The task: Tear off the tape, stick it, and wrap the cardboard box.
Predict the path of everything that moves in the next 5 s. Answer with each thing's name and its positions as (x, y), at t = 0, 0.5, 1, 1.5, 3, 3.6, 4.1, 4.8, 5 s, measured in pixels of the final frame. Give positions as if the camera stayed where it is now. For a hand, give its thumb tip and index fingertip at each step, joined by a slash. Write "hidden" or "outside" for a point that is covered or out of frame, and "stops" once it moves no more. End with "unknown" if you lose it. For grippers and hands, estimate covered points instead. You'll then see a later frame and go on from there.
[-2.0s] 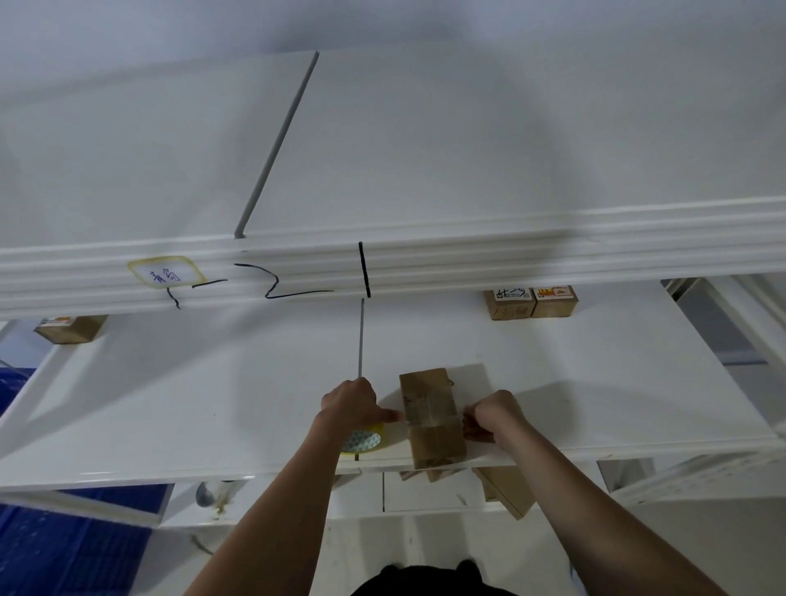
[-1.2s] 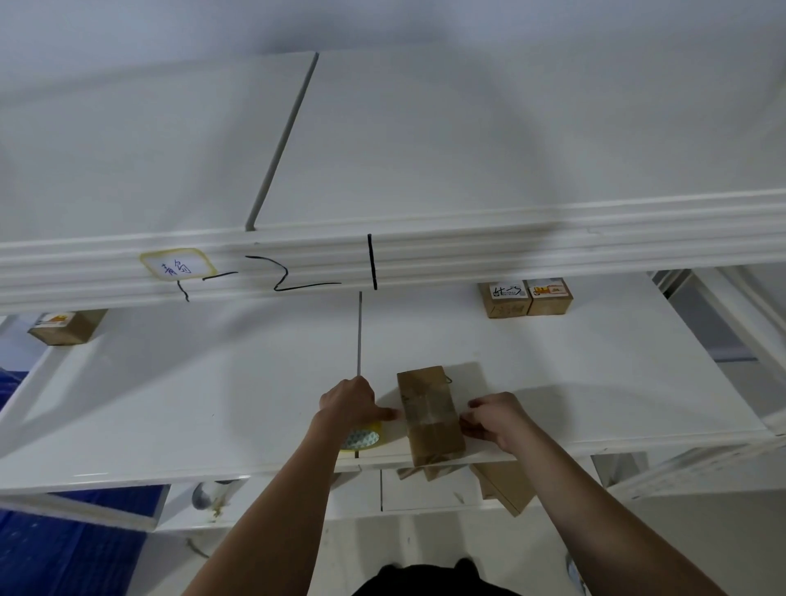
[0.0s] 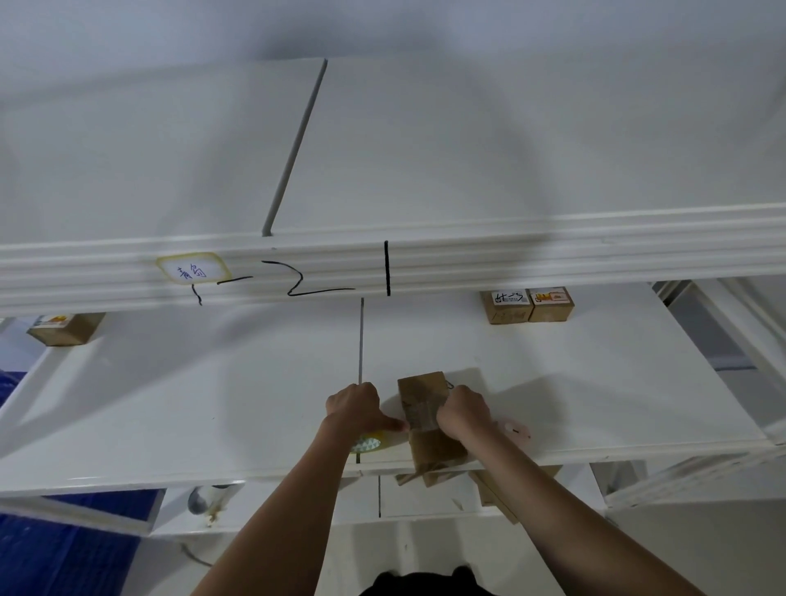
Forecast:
brown cardboard box with label: (431, 421) (431, 422) (429, 422) (431, 413) (430, 392) (444, 397) (442, 387) (433, 390) (434, 393)
yellow tape roll: (368, 439) (368, 437) (361, 438) (361, 431) (378, 400) (387, 409) (375, 403) (389, 395) (389, 399)
left hand: (407, 422)/(374, 410) (406, 420)/(373, 408) (397, 419)/(369, 417) (385, 404)/(361, 416) (410, 377)/(379, 384) (401, 385)/(377, 396) (411, 382)/(380, 387) (414, 382)/(388, 384) (415, 387)/(390, 392)
right hand: (446, 404)/(449, 405) (415, 401)/(455, 387) (407, 416)/(437, 396) (401, 395)/(434, 392) (405, 381)/(417, 385) (425, 387)/(430, 389) (426, 380)/(424, 381) (419, 382)/(426, 378) (425, 390)/(428, 384)

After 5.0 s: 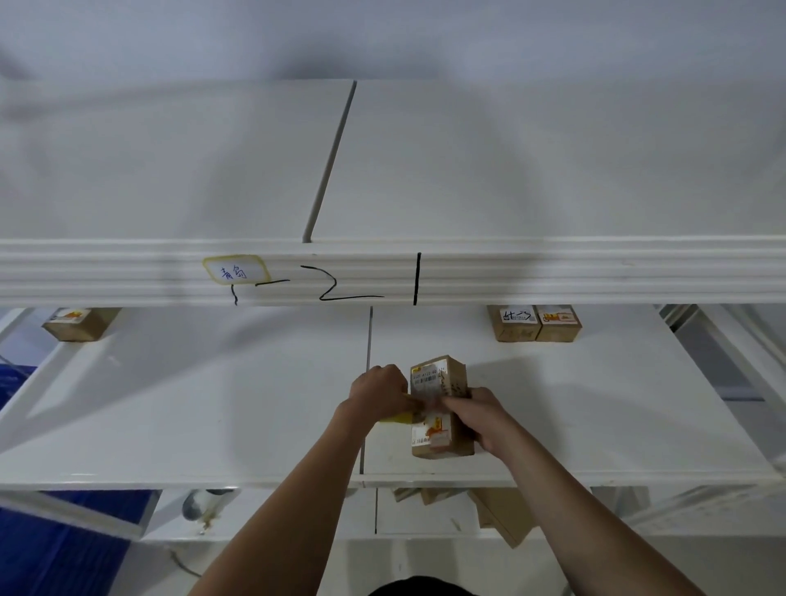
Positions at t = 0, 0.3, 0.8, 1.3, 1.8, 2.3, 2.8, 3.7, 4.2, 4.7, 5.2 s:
yellow tape roll: (397, 410) (393, 413) (369, 414) (382, 414) (380, 412) (388, 414) (393, 408) (393, 408) (390, 412) (394, 406) (366, 404)
left hand: (423, 400)/(398, 404) (417, 408)/(387, 410) (405, 401)/(378, 404) (410, 397)/(381, 403) (413, 398)/(390, 403) (418, 409)/(395, 405) (411, 391)/(395, 399) (425, 392)/(397, 400) (421, 399)/(398, 401) (408, 391)/(390, 398) (404, 392)/(375, 390)
right hand: (433, 403)/(436, 397) (442, 409)/(445, 404) (439, 403)/(440, 395) (444, 397)/(437, 389) (445, 381)/(432, 387) (411, 400)/(425, 400) (435, 393)/(448, 399) (452, 381)/(436, 384) (424, 406)/(428, 400) (431, 391)/(442, 400) (436, 393)/(442, 402)

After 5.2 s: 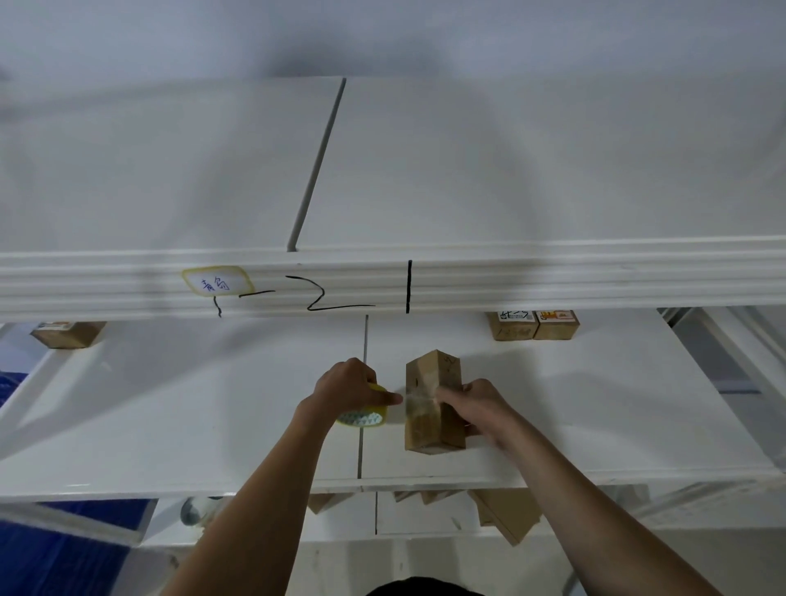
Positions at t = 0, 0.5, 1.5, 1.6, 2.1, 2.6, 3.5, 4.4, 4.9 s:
yellow tape roll: (362, 408) (369, 408) (364, 414) (370, 413) (379, 410) (385, 408) (367, 406) (392, 404) (364, 411)
left hand: (400, 395)/(371, 393) (409, 392)/(378, 397) (400, 395)/(370, 401) (405, 395)/(375, 402) (411, 388)/(385, 400) (410, 392)/(393, 393) (399, 389)/(369, 395) (412, 387)/(388, 402) (399, 390)/(366, 396)
right hand: (434, 396)/(439, 404) (422, 382)/(423, 388) (435, 397)/(435, 389) (435, 397)/(432, 390) (439, 374)/(428, 384) (414, 398)/(428, 386) (430, 388)/(435, 380) (428, 396)/(432, 391) (434, 392)/(435, 388)

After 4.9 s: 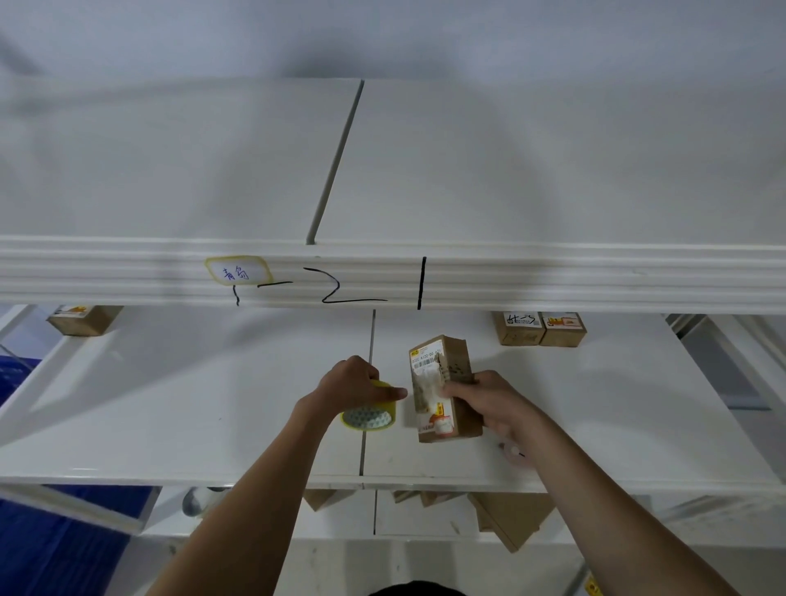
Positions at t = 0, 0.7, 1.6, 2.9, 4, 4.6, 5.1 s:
brown cardboard box with label: (445, 388) (444, 383) (442, 399) (462, 387) (446, 398) (451, 405) (440, 395)
yellow tape roll: (368, 408) (385, 395) (390, 405) (394, 405) (398, 404) (403, 411) (384, 414)
left hand: (404, 389)/(372, 394) (419, 381)/(389, 387) (413, 372)/(396, 394) (413, 380)/(382, 398) (432, 387)/(396, 395) (418, 396)/(386, 403) (419, 394)/(381, 401)
right hand: (439, 392)/(440, 388) (434, 378)/(430, 373) (411, 394)/(435, 385) (444, 382)/(459, 372) (428, 400)/(434, 395) (438, 401)/(442, 399) (440, 389)/(435, 390)

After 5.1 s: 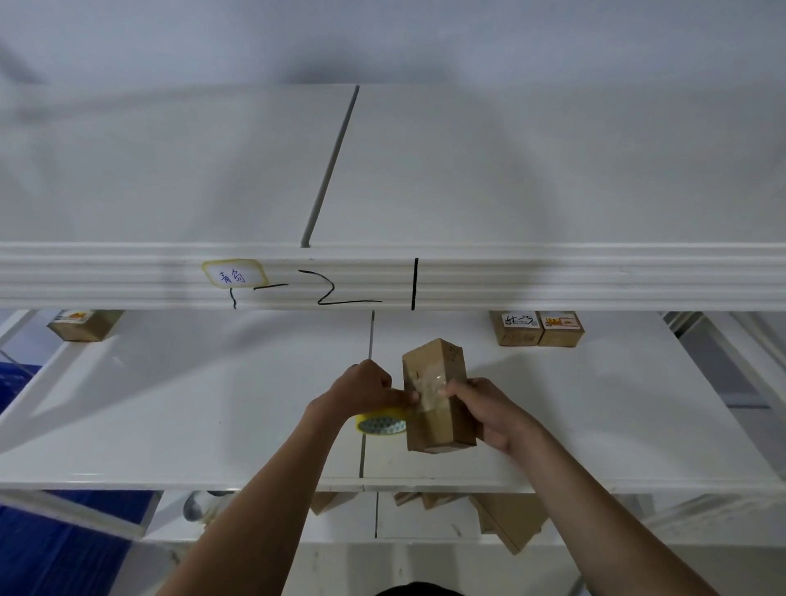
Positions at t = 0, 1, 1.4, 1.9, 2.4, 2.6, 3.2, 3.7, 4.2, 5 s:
brown cardboard box with label: (438, 396) (454, 405) (458, 407) (450, 423) (449, 429) stops
yellow tape roll: (383, 415) (371, 419) (368, 425) (358, 434) (366, 432) (365, 431) (365, 430) (366, 429) (368, 428) (361, 429)
small pink box cutter: hidden hidden hidden hidden hidden hidden (514, 452) (511, 427) (413, 407) (404, 414)
left hand: (418, 395)/(380, 402) (409, 398)/(377, 402) (407, 403)/(370, 406) (398, 415)/(362, 414) (401, 412)/(366, 411) (400, 410)/(369, 412) (400, 401)/(373, 412) (395, 390)/(372, 413) (392, 389)/(373, 412) (389, 398)/(367, 412)
right hand: (438, 389)/(434, 392) (442, 401)/(451, 396) (451, 406)/(458, 401) (440, 419)/(461, 416) (448, 420)/(471, 419) (444, 420)/(470, 421) (506, 455)/(527, 444) (503, 422)/(515, 434) (404, 406)/(409, 398) (393, 409)/(397, 408)

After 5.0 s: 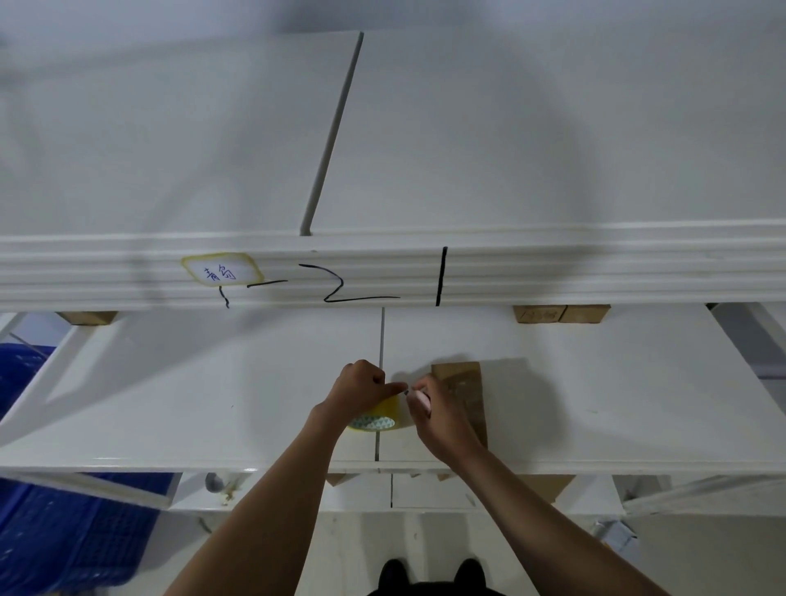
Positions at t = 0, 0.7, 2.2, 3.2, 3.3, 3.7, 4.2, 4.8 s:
yellow tape roll: (375, 413) (377, 414) (375, 423) (391, 404) (394, 403) (401, 404) (410, 409) (353, 465)
small pink box cutter: (420, 399) (422, 401) (438, 396) (523, 410) (520, 413) (521, 411) (518, 419) (515, 430)
left hand: (403, 382)/(381, 395) (399, 383)/(387, 394) (413, 405)/(405, 406) (393, 379)/(393, 378) (396, 379)/(396, 377) (403, 379)/(403, 379) (410, 378)/(410, 377) (352, 448)/(353, 429)
right hand: (408, 393)/(412, 392) (411, 396)/(415, 402) (438, 392)/(438, 392) (516, 399)/(521, 399) (514, 402)/(524, 404) (514, 403)/(525, 417) (415, 374)/(418, 359) (366, 414)/(358, 419)

